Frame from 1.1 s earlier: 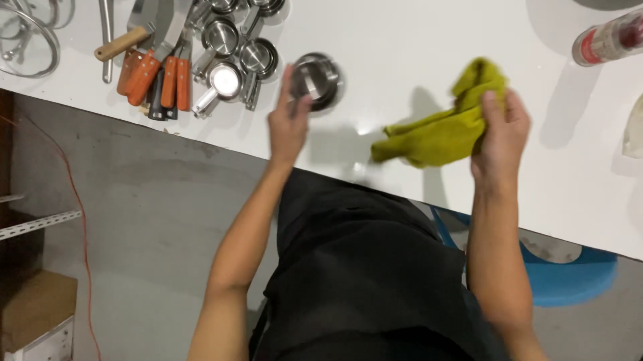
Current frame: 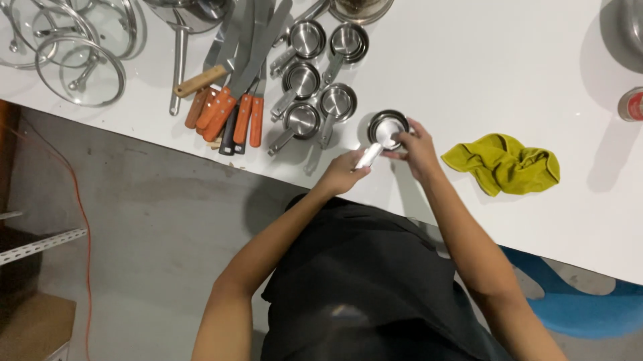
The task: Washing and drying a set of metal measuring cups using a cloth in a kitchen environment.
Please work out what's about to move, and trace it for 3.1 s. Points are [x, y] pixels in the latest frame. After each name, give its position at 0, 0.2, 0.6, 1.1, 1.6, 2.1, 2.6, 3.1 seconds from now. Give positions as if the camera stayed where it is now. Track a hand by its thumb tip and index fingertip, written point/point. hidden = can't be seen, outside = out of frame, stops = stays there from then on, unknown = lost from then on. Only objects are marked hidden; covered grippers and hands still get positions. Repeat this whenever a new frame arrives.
nested steel measuring cup set: [388, 130] [384, 104] [379, 85] stops
yellow-green cloth: [504, 164] [504, 164] [504, 164] [503, 146] [387, 157] [456, 157] [497, 208] [413, 145]
left hand: [370, 169]/[363, 155] [377, 144]/[371, 136] [369, 139]/[359, 123] [286, 163]/[293, 164] [282, 167]/[290, 169] [284, 164]/[289, 166] [314, 171]/[318, 171] [367, 189]/[367, 186]
right hand: [397, 136]/[400, 119] [395, 107]/[398, 97] [422, 105]/[432, 88] [500, 130]/[535, 129] [375, 168]/[385, 146] [448, 163]/[472, 144] [491, 210]/[512, 196] [399, 152]/[414, 132]

